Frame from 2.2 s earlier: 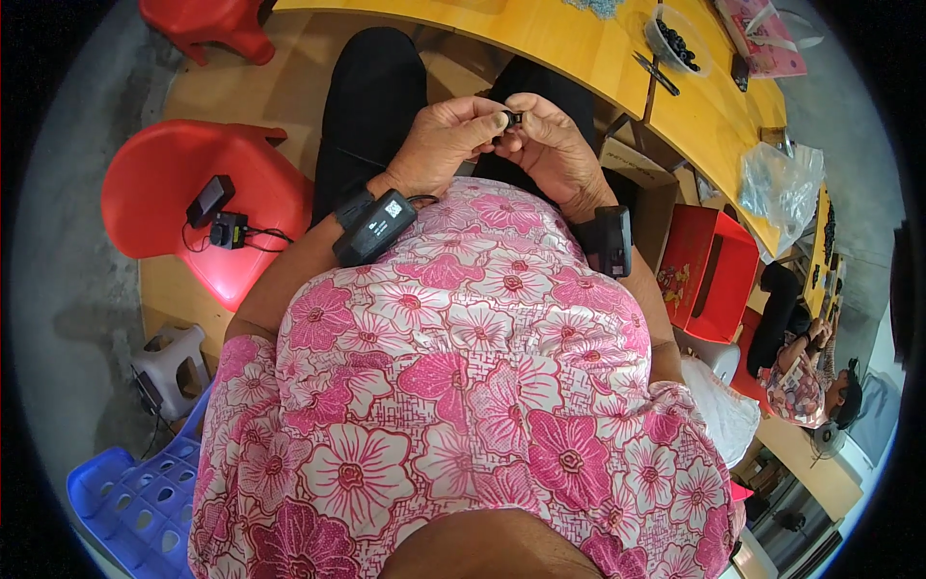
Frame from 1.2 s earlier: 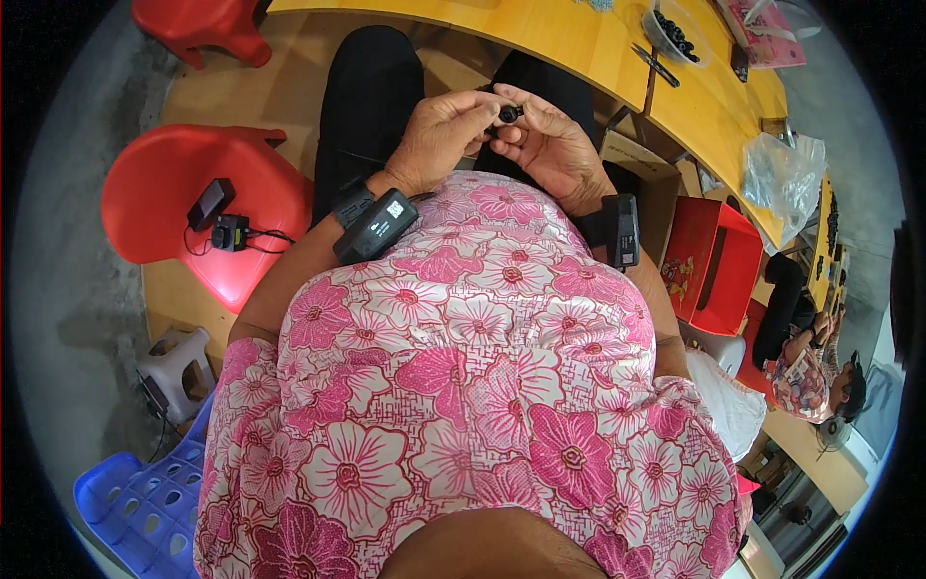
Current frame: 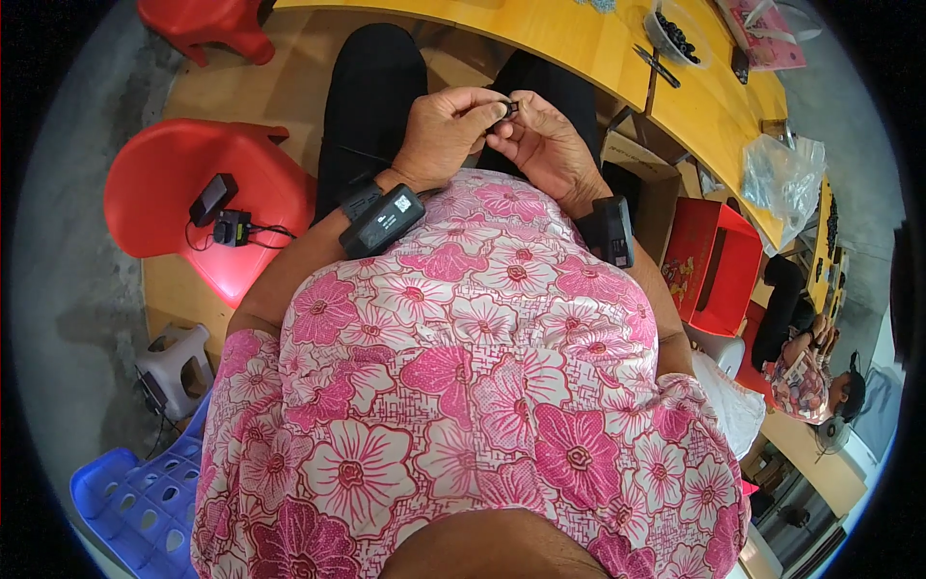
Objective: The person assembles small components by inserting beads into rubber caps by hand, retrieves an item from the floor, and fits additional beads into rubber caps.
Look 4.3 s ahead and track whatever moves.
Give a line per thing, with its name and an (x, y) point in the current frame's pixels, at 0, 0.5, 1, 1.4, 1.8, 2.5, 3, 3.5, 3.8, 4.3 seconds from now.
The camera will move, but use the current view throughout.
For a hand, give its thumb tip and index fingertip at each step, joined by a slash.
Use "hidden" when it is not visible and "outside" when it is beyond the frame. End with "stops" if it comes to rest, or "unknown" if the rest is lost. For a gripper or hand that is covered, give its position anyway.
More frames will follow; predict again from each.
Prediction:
left hand: (496, 110)/(504, 105) (497, 116)/(504, 104) (493, 109)/(505, 100) (506, 118)/(508, 104) (502, 112)/(506, 103) (498, 114)/(509, 102) (499, 116)/(504, 104) (495, 118)/(501, 119) (488, 125)/(494, 130) (492, 106)/(509, 96)
right hand: (530, 102)/(514, 105) (530, 105)/(505, 114) (521, 105)/(499, 114) (503, 116)/(490, 115) (500, 113)/(485, 112) (530, 101)/(508, 109) (523, 102)/(504, 117) (493, 122)/(476, 125) (486, 130)/(470, 131) (529, 95)/(507, 109)

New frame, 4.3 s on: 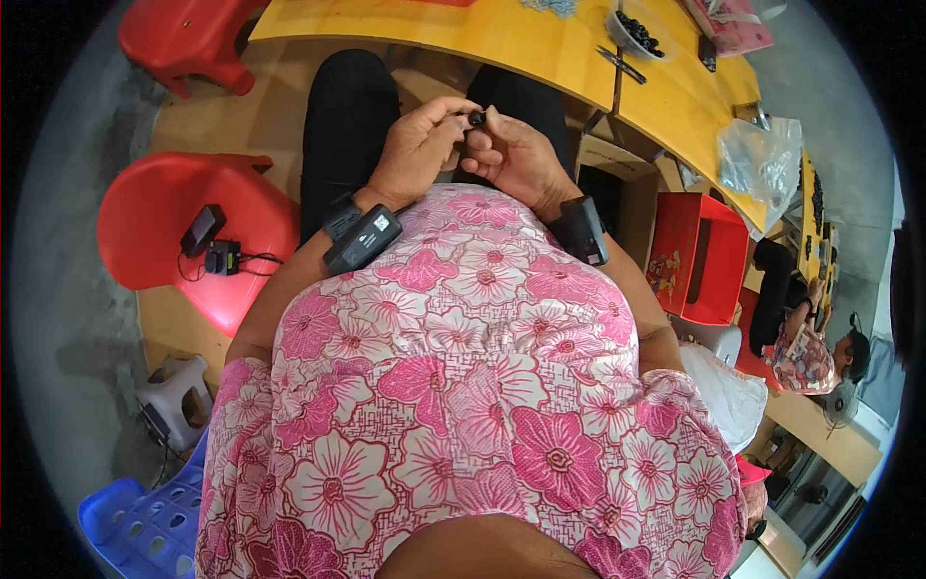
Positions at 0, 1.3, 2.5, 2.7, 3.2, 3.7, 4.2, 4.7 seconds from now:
left hand: (462, 122)/(477, 111) (465, 132)/(470, 119) (466, 136)/(474, 137) (466, 134)/(474, 130) stops
right hand: (496, 108)/(476, 124) (492, 117)/(471, 134) (484, 125)/(473, 121) (491, 122)/(477, 115) (491, 124)/(481, 113) (487, 127)/(479, 113) stops

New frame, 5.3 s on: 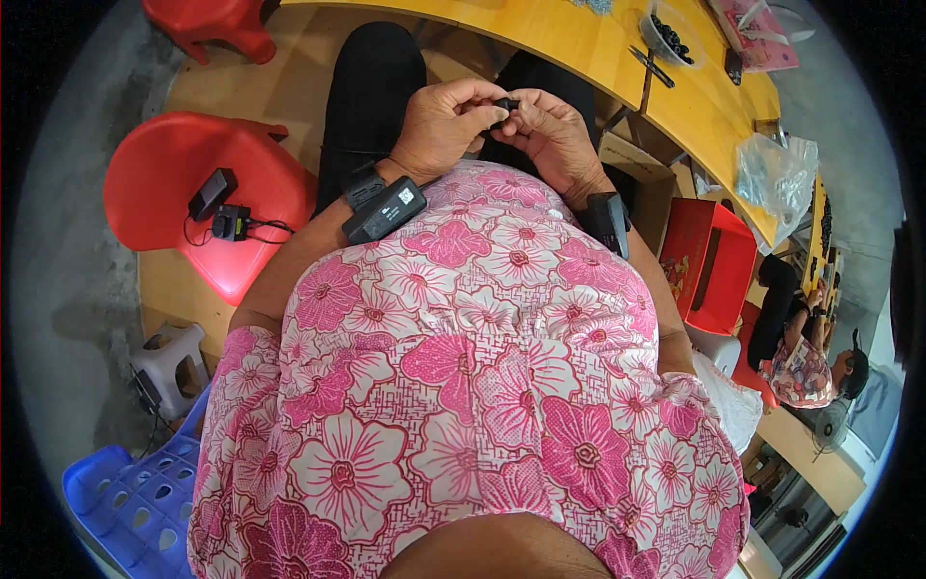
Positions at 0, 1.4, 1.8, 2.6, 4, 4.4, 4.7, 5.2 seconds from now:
right hand: (529, 103)/(508, 101) (527, 97)/(507, 110) (510, 107)/(499, 109) (532, 92)/(503, 101) (520, 99)/(501, 112) stops

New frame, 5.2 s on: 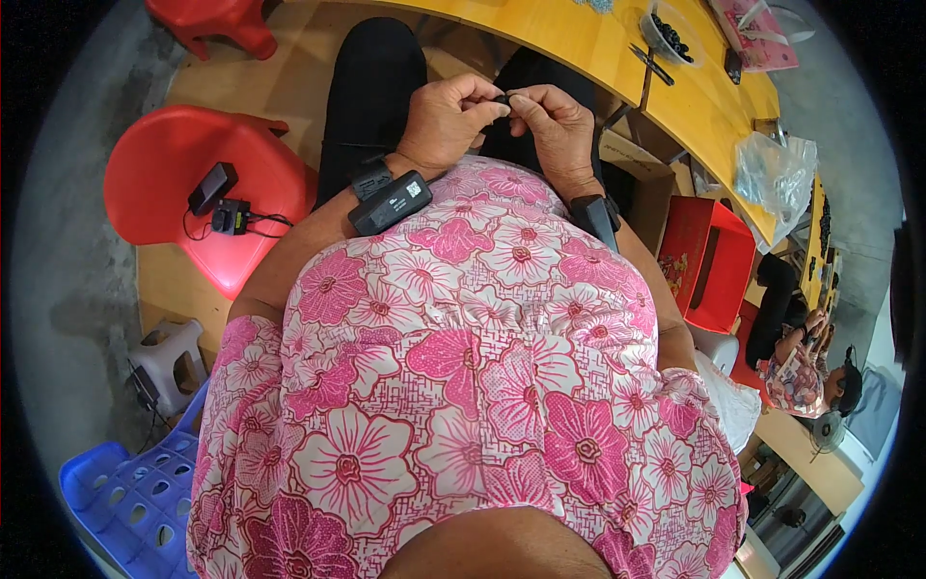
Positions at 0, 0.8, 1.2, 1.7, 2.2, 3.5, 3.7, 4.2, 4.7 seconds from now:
left hand: (503, 110)/(500, 101) (500, 110)/(505, 93) (505, 103)/(512, 94) (493, 97)/(510, 96) (488, 96)/(508, 90) (483, 88)/(496, 97) stops
right hand: (517, 100)/(511, 100) (527, 98)/(504, 108) (503, 112)/(491, 104) (496, 121)/(487, 96) (497, 120)/(490, 101) (513, 105)/(510, 98) (511, 105)/(510, 100) (508, 108)/(507, 102) (513, 100)/(505, 96)

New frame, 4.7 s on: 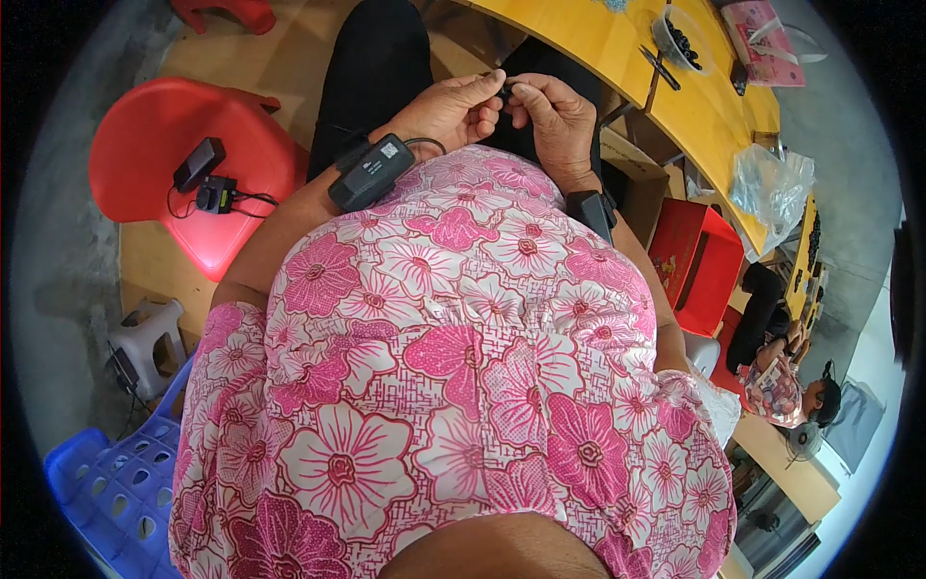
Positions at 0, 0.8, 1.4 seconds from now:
right hand: (520, 89)/(512, 85) (516, 93)/(509, 89) (502, 103)/(497, 84)

